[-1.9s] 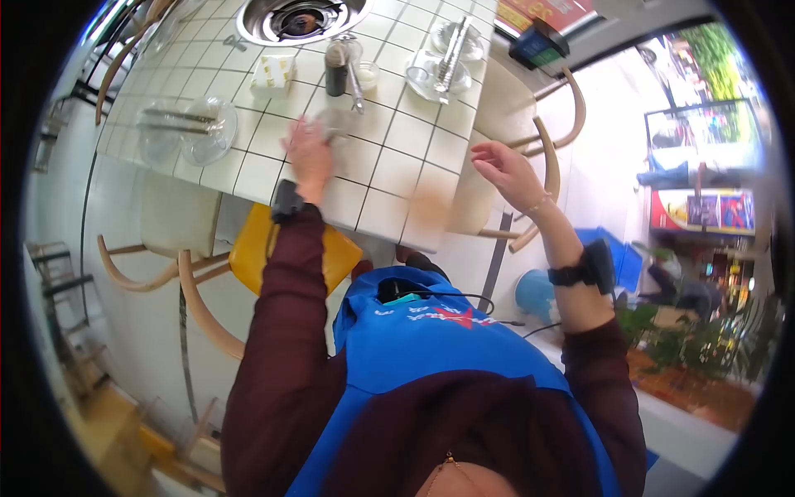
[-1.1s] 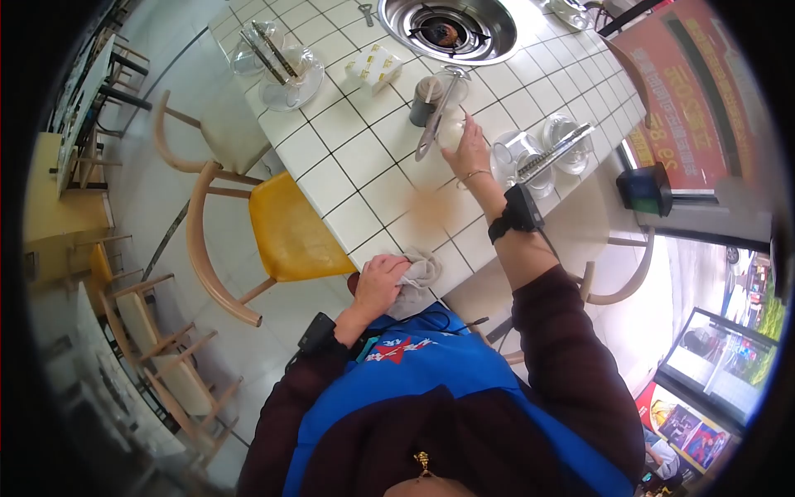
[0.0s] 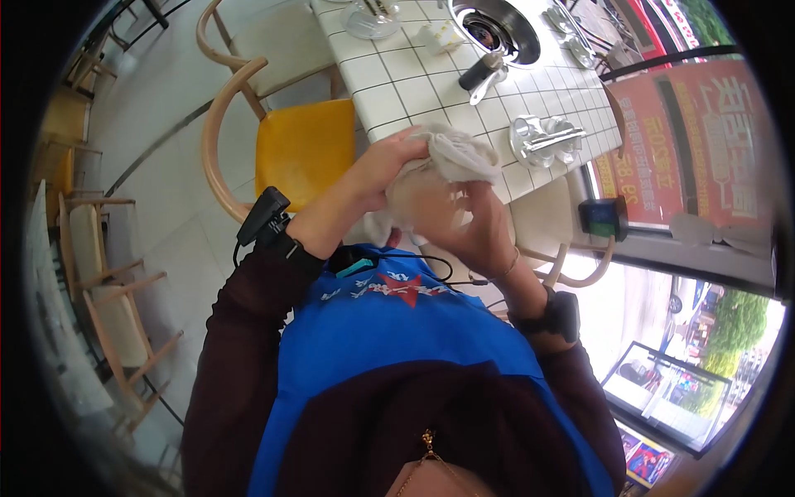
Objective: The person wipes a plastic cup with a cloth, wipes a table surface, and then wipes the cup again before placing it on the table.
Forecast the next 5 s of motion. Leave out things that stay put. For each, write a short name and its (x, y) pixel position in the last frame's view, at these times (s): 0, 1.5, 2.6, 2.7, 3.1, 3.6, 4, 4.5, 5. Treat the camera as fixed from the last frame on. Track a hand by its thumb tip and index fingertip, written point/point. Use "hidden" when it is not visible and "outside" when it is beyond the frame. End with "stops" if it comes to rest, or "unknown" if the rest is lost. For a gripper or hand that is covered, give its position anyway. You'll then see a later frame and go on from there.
white cleaning cloth: (457, 155) (384, 218) (370, 160) (367, 155) (452, 173) (428, 152) (395, 184) (411, 170) (404, 211)
clear plastic cup with pale yellow contents: (435, 199) (422, 204) (418, 190) (425, 187) (444, 191) (420, 188) (418, 182) (402, 188) (425, 177)
left hand: (434, 138)/(452, 135) (391, 167)/(421, 172) (381, 144)/(391, 146) (364, 126)/(381, 128) (414, 167)/(420, 142) (412, 172)/(408, 153) (406, 179)/(411, 184) (390, 177)/(412, 138) (412, 182)/(422, 187)
right hand: (420, 225)/(445, 164) (418, 234)/(417, 169) (408, 233)/(422, 154) (413, 228)/(428, 155) (413, 218)/(418, 169) (460, 146)/(416, 164) (456, 169)/(426, 150) (425, 154)/(388, 180) (452, 176)/(436, 150)

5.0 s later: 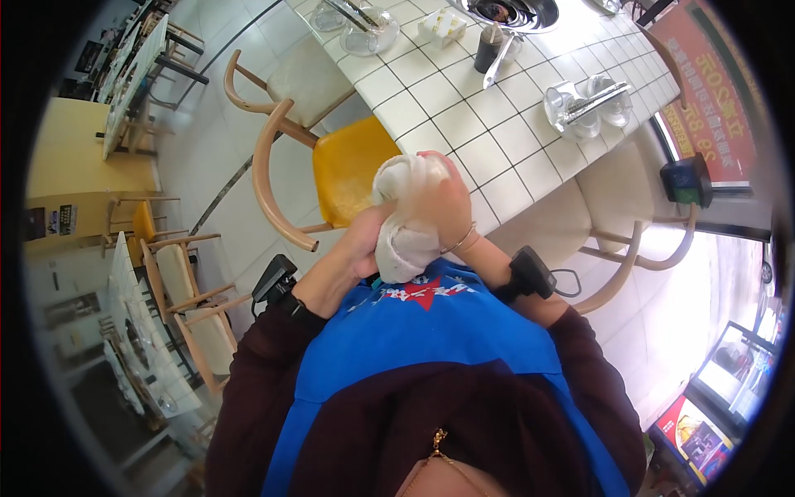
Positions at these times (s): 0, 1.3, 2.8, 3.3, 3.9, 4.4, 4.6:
white cleaning cloth: (402, 224) (445, 181) (410, 206) (417, 206) (412, 211) (407, 229) (404, 236)
clear plastic cup with pale yellow contents: (425, 184) (475, 162) (458, 106) stops
steel ladle: (498, 60) (498, 60) (481, 94) (475, 111) (475, 108) (479, 120) (479, 120)
left hand: (401, 195)/(421, 195) (451, 151)/(458, 160) (405, 188)/(401, 185) (412, 188)/(409, 185) (408, 193)/(405, 190) (400, 215)/(395, 211) (392, 221)/(389, 217)
right hand: (433, 181)/(422, 155) (496, 151)/(473, 146) (503, 128)/(495, 135) (490, 138)/(489, 139) (487, 137)/(492, 134) (502, 59)/(519, 25) (497, 59)/(510, 29)

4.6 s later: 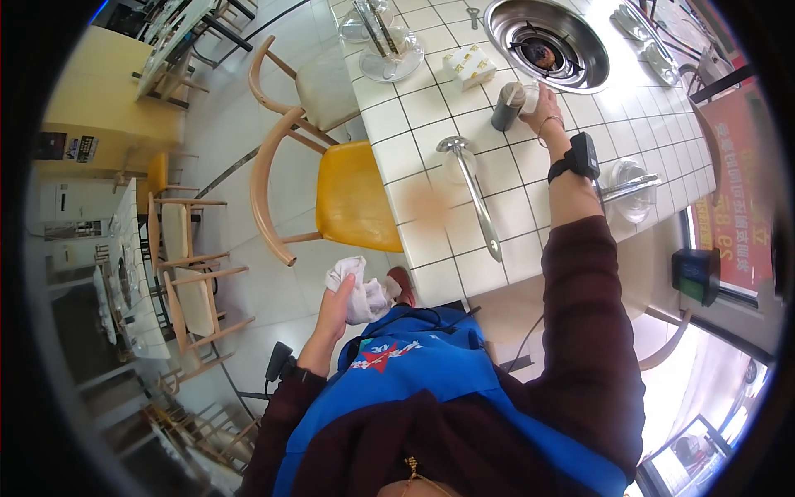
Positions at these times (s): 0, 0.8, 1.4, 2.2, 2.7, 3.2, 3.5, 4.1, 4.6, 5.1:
white cleaning cloth: (360, 291) (311, 277) (204, 305) (210, 391) (218, 356) (244, 376) (232, 355) (211, 376) (207, 381) (180, 382)
clear plastic cup with white powder: (527, 98) (326, 292) (230, 327) (224, 372) (235, 377) (258, 370) (261, 349) (248, 353) (222, 370) (223, 357)
left hand: (350, 275)/(353, 266) (305, 294)/(340, 269) (198, 307)/(213, 293) (206, 390)/(206, 373) (228, 366)/(215, 360) (238, 374)/(225, 365) (234, 359)/(221, 356) (212, 388)/(205, 365) (189, 386)/(200, 360) (192, 398)/(184, 374)
right hand: (519, 119)/(544, 85) (323, 306)/(361, 261) (226, 314)/(229, 304) (218, 386)/(221, 341) (241, 398)/(225, 354) (234, 348)/(239, 353) (244, 333)/(245, 334) (234, 330)/(229, 346) (205, 348)/(204, 356) (204, 338)/(206, 345)

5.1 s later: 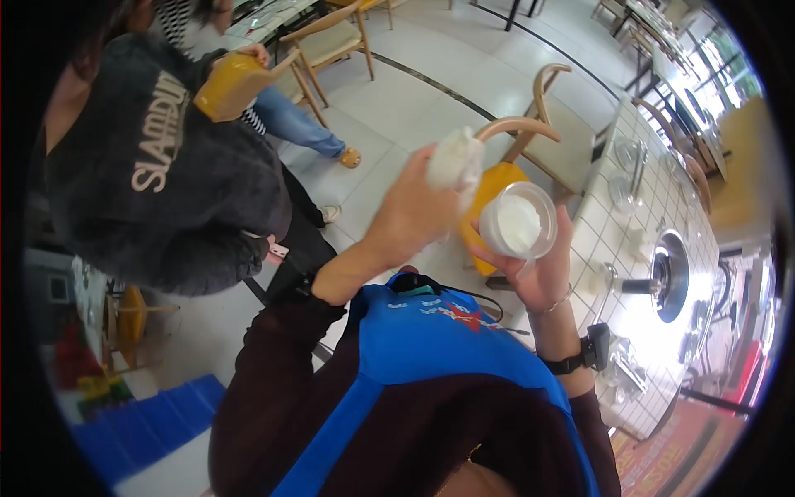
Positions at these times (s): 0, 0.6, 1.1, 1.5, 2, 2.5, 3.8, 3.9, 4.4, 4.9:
white cleaning cloth: (455, 168) (487, 224) (489, 239) (490, 221) (467, 207) (474, 216) (478, 174) (479, 171) (490, 213) (446, 227)
clear plastic cup with white powder: (518, 222) (457, 266) (472, 255) (481, 246) (503, 230) (536, 206) (507, 200) (505, 197) (532, 212) (474, 197)
left hand: (454, 199)/(468, 171) (479, 200)/(483, 214) (491, 232)/(502, 215) (487, 200)/(491, 194) (490, 192)/(492, 188) (481, 201)/(480, 188) (480, 172)/(495, 168) (479, 173)/(498, 176) (504, 183)/(518, 182) (442, 171)/(477, 172)
right hand: (560, 205)/(507, 191) (490, 226)/(447, 229) (529, 213)/(471, 214) (520, 219)/(483, 214) (539, 215)/(504, 205) (570, 208)/(540, 190) (518, 219)/(534, 188) (513, 234)/(533, 193) (515, 249)/(548, 181) (455, 242)/(502, 164)

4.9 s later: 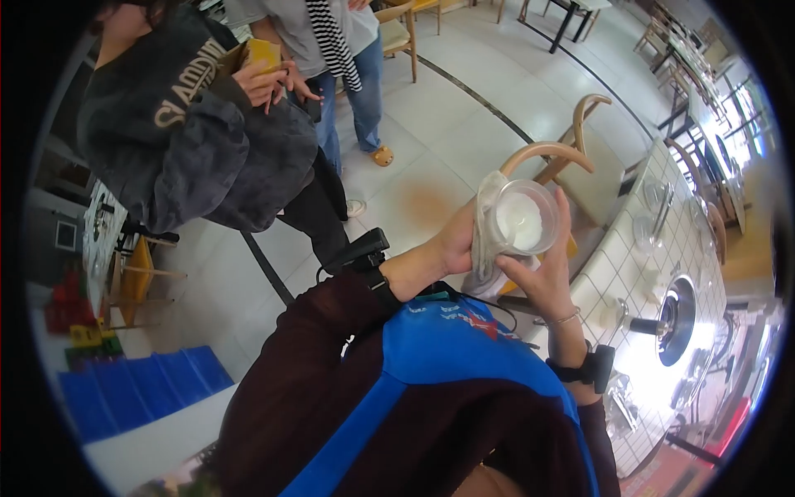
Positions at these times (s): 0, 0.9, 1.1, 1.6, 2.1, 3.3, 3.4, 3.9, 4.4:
white cleaning cloth: (486, 242) (496, 274) (490, 263) (508, 237) (497, 233) (473, 261) (466, 254) (468, 264) (465, 265)
clear plastic cup with white powder: (522, 219) (525, 222) (549, 228) (537, 258) (525, 267) (476, 285) (483, 271) (475, 279) (494, 269)
left hand: (492, 188)/(523, 194) (499, 230)/(520, 237) (485, 222)/(511, 239) (519, 214)/(543, 219) (507, 232)/(513, 225) (467, 262)/(489, 231) (466, 256)/(482, 227) (456, 263)/(489, 240) (470, 262)/(484, 229)
right hand: (498, 260)/(550, 190) (509, 247)/(543, 189) (538, 251)/(571, 194) (507, 283)/(563, 209) (499, 295)/(565, 222) (500, 265)/(478, 246) (512, 258)/(489, 238) (520, 257)/(485, 244) (530, 251)/(500, 241)

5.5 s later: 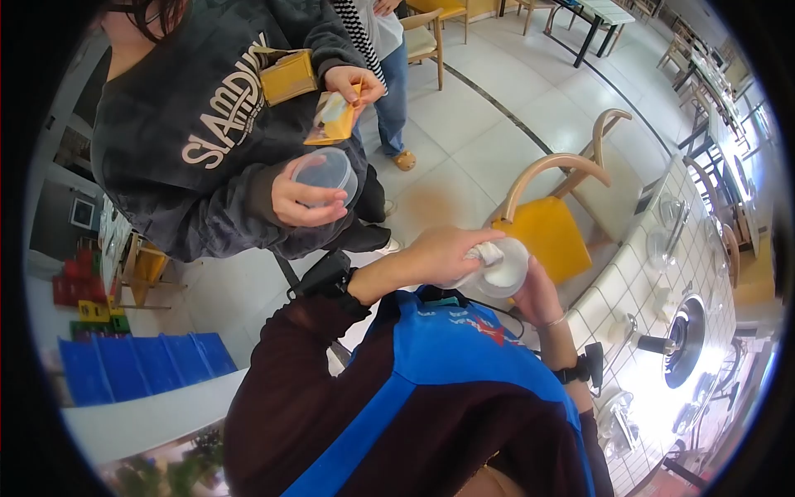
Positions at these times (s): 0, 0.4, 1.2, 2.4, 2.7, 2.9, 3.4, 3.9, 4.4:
white cleaning cloth: (482, 257) (481, 269) (478, 255) (474, 296) (471, 252) (437, 256) (503, 284) (463, 282) (452, 279)
clear plastic cup with white powder: (499, 268) (491, 277) (513, 262) (524, 270) (557, 260) (572, 254) (571, 261) (540, 264) (522, 272)
left hand: (479, 262)/(504, 235) (469, 268)/(506, 247) (487, 217)/(507, 227) (496, 241)/(507, 243) (459, 195)/(504, 203) (465, 227)/(489, 223) (548, 265)/(544, 209) (480, 304)/(501, 275) (485, 296)/(500, 263)
right hand: (536, 253)/(508, 243) (502, 280)/(496, 249) (541, 257)/(517, 245) (508, 305)/(534, 242) (553, 286)/(561, 234) (573, 276)/(579, 230) (536, 284)/(578, 231) (514, 298)/(558, 238) (495, 304)/(541, 243)

